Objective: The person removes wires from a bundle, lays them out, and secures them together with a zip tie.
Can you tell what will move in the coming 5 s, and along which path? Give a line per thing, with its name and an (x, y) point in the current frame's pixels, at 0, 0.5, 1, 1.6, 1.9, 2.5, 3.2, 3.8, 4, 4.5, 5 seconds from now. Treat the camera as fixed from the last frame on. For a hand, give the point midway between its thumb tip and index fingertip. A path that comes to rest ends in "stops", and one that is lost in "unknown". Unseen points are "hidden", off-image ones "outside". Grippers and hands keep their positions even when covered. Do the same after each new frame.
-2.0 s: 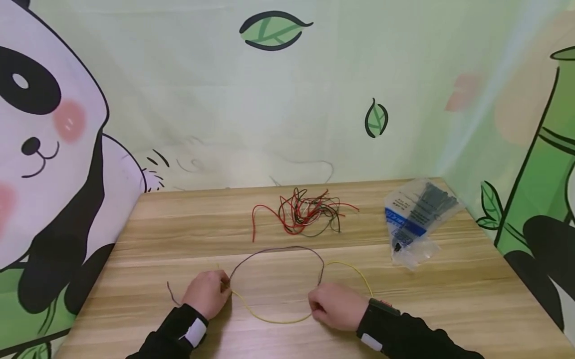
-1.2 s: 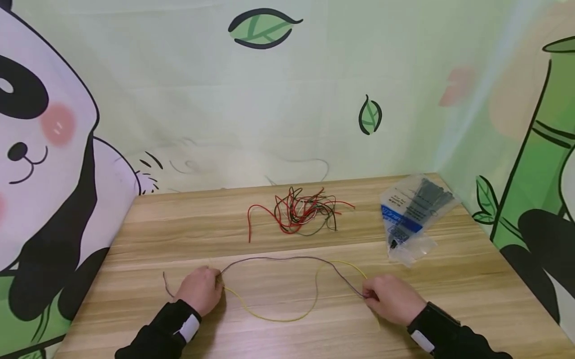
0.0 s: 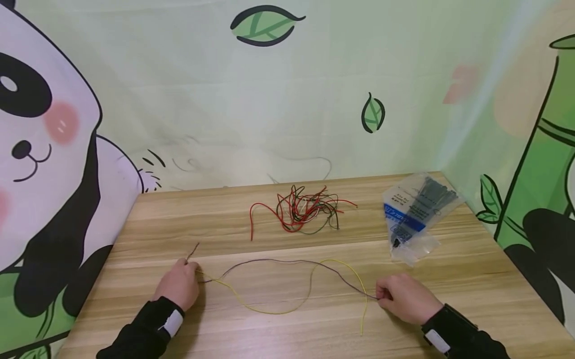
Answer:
yellow wire: (296, 308) (285, 302) stops
green wire: (319, 229) (319, 229) (319, 229) (319, 229) (319, 229) hidden hidden (309, 224) (310, 224) (301, 235) (298, 246)
left hand: (200, 266) (183, 269) (193, 265) (242, 297) (253, 294) (270, 276) (271, 278) (270, 266) (283, 257) (301, 251) (299, 265)
right hand: (369, 292) (369, 292) (364, 289) (334, 284) (317, 273) (299, 231) (288, 230) (298, 233) (298, 235) (292, 226) (287, 238)

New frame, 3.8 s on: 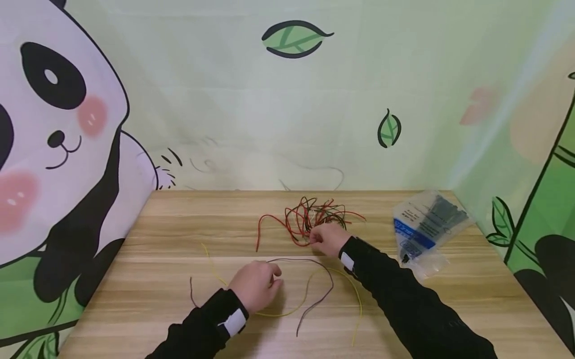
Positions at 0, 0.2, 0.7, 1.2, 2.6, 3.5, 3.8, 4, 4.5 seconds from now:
green wire: (319, 231) (320, 232) (312, 242) (308, 253) (302, 257) (281, 253) (273, 254) (259, 251) (221, 245)
red wire: (285, 225) (285, 225) (285, 225) (285, 225) (297, 235) stops
left hand: (280, 270) (293, 262) (311, 258) (309, 272) (271, 299) (222, 285) (213, 272) (186, 264) (103, 251)

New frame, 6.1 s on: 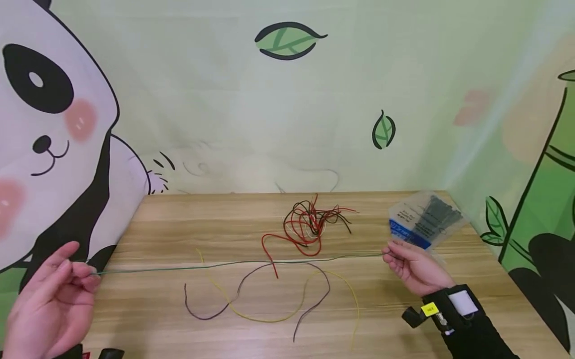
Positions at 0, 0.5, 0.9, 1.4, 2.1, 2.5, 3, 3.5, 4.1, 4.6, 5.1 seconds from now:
green wire: (243, 262) (259, 270) (266, 278) (273, 281) (275, 279) (275, 280) (279, 271) (281, 259) stops
left hand: (84, 248) (115, 251) (130, 253) (146, 256) (158, 256) (164, 258) (179, 268) (183, 268) (197, 257) (246, 243) (266, 249)
right hand: (377, 240) (397, 257) (402, 266) (404, 270) (400, 273) (392, 277) (387, 285) (385, 287) (375, 278) (340, 262) (334, 270)

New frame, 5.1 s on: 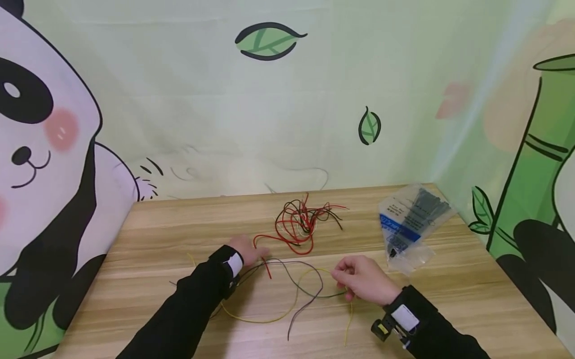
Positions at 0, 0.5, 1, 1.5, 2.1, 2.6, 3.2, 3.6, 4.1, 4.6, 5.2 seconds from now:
red wire: (287, 241) (287, 240) (289, 241) (300, 245) (310, 244) (310, 243) (315, 248) (326, 251) (329, 251) (331, 257) (327, 267)
left hand: (258, 250) (260, 244) (266, 230) (290, 254) (297, 271) (301, 276) (302, 282) (306, 292) (302, 303) (288, 310) (275, 305)
right hand: (326, 267) (326, 269) (322, 267) (295, 245) (296, 249) (293, 251) (300, 247) (313, 241) (321, 236) (332, 229) (337, 234)

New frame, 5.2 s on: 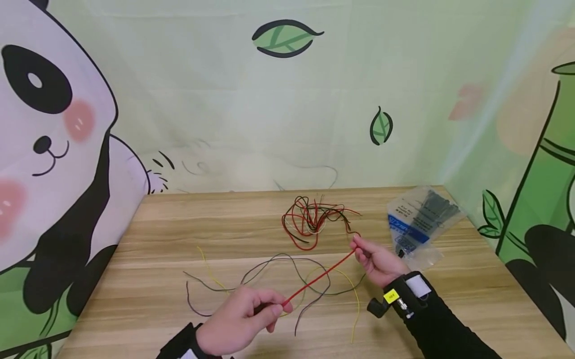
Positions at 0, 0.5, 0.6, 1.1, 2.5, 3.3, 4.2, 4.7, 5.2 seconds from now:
red wire: (336, 265) (333, 268) (334, 268) (334, 268) (331, 272) (316, 273) (288, 278) (278, 283) (274, 287)
left hand: (286, 300) (282, 300) (282, 302) (280, 307) (258, 305) (232, 293) (192, 280) (184, 278) (183, 280)
right hand: (346, 233) (349, 238) (350, 238) (350, 235) (377, 230) (395, 230) (378, 259) (369, 267) (362, 267)

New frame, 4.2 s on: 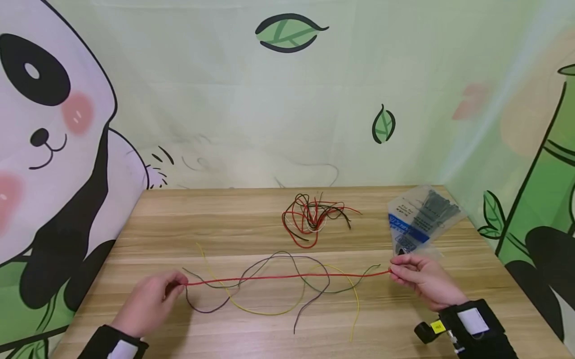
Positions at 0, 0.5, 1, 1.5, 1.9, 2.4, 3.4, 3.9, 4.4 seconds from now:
red wire: (287, 276) (278, 280) (273, 284) (272, 286) (271, 290) stops
right hand: (379, 259) (369, 266) (362, 266) (357, 266) (355, 272) (354, 271) (361, 255) (324, 246) (305, 244)

